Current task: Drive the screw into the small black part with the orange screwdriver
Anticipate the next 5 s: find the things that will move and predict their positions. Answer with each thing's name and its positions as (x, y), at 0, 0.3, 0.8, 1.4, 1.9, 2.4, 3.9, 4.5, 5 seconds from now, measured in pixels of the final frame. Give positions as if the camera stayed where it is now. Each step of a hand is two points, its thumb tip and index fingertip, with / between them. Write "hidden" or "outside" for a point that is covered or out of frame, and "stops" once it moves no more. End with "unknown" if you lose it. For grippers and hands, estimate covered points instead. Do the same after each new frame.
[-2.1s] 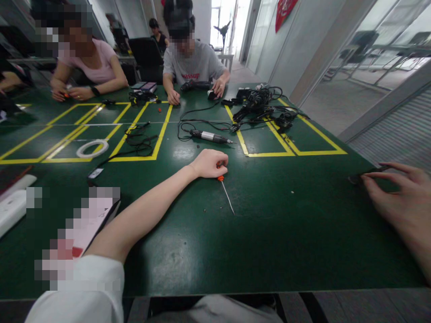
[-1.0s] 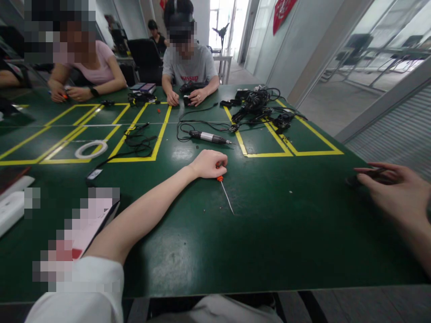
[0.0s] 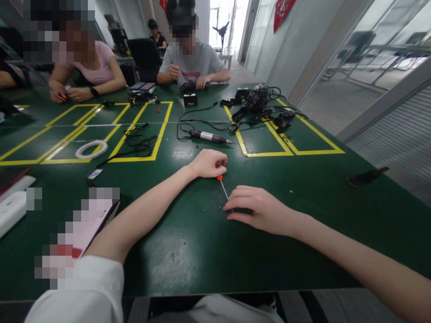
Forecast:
right hand: (227, 215)/(223, 215) (219, 208)/(220, 208) (255, 185)/(250, 187) (359, 174)/(367, 174) (362, 171)/(368, 178) (361, 175)/(367, 179) (347, 174)/(401, 170) (350, 172)/(378, 173) (350, 171)/(369, 170)

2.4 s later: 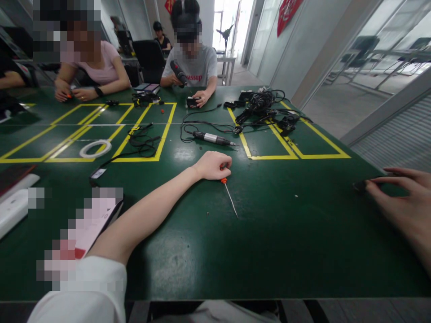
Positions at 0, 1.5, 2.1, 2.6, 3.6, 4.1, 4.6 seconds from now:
right hand: (368, 181)/(373, 185) (354, 179)/(410, 177) (357, 177)/(385, 179) (356, 176)/(376, 176) (232, 211)/(231, 215) (206, 209)/(211, 209) (214, 204)/(211, 207)

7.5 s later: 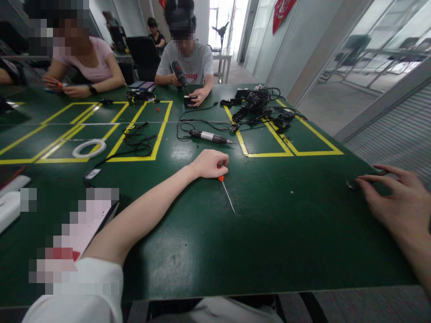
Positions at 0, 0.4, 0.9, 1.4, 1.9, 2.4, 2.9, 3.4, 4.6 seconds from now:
orange-handled screwdriver: (222, 182) (222, 183) (222, 182) (222, 183) (222, 182) (222, 181) (218, 145) (240, 170) (244, 152)
small black part: (362, 182) (363, 181) (363, 181) (365, 180) (362, 180) (337, 203) (231, 194) (227, 197) (229, 185)
left hand: (222, 169)/(223, 169) (223, 169)/(222, 169) (223, 169)/(223, 169) (222, 169)/(223, 169) (223, 169)/(223, 169) (224, 170)/(222, 170) (220, 136)/(215, 143) (248, 148)/(236, 152) (225, 196)/(232, 190)
right hand: (358, 179)/(358, 181) (358, 179)/(358, 179) (357, 179)/(356, 181) (342, 176)/(385, 170) (347, 172)/(380, 173) (326, 202)/(337, 193) (223, 207)/(219, 180) (242, 167)/(236, 168) (240, 165)/(236, 164)

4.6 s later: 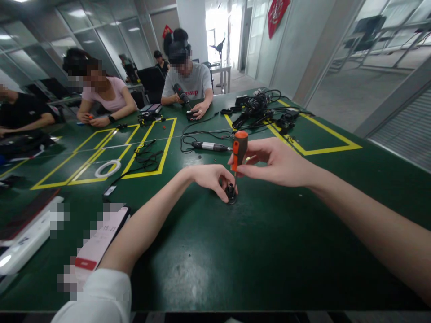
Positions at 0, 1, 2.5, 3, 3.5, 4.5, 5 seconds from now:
orange-handled screwdriver: (237, 160) (240, 154) (239, 157) (240, 157) (246, 159) (257, 157) (257, 157)
left hand: (229, 204)/(237, 198) (234, 200)/(227, 186) (234, 199)/(230, 191) (231, 197)/(229, 191) (231, 196)/(230, 189) (234, 199)/(230, 182) (232, 196)/(231, 188)
right hand: (234, 172)/(232, 171) (235, 165)/(242, 164) (227, 170)/(236, 167) (235, 168)/(227, 154) (247, 128)/(243, 151) (256, 124)/(255, 163) (258, 123)/(258, 163)

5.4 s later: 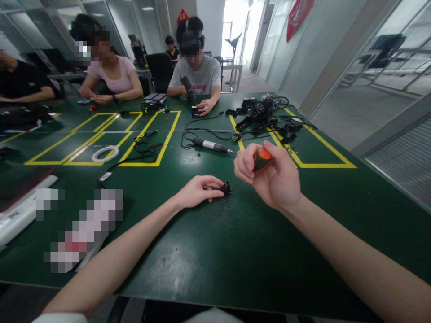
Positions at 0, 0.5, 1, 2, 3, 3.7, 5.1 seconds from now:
orange-handled screwdriver: (255, 165) (255, 165) (248, 166) (246, 170) (241, 173) (233, 172) (227, 169)
small black part: (226, 189) (227, 189) (226, 191) (226, 194) (227, 198) stops
left hand: (227, 196)/(226, 188) (228, 198)/(227, 186) (230, 203)/(231, 188) (231, 206)/(230, 193) (233, 210)/(234, 196) (225, 193)/(226, 176) (240, 144)/(238, 154)
right hand: (262, 132)/(256, 166) (260, 131)/(256, 164) (254, 133)/(248, 163) (255, 140)/(242, 171) (255, 150)/(238, 167) (251, 141)/(226, 175) (228, 200)/(226, 194)

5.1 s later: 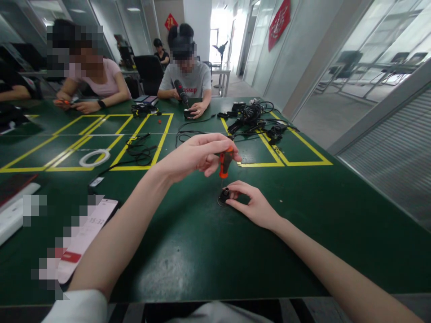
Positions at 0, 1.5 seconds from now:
left hand: (237, 145)/(235, 155) (247, 156)/(232, 155)

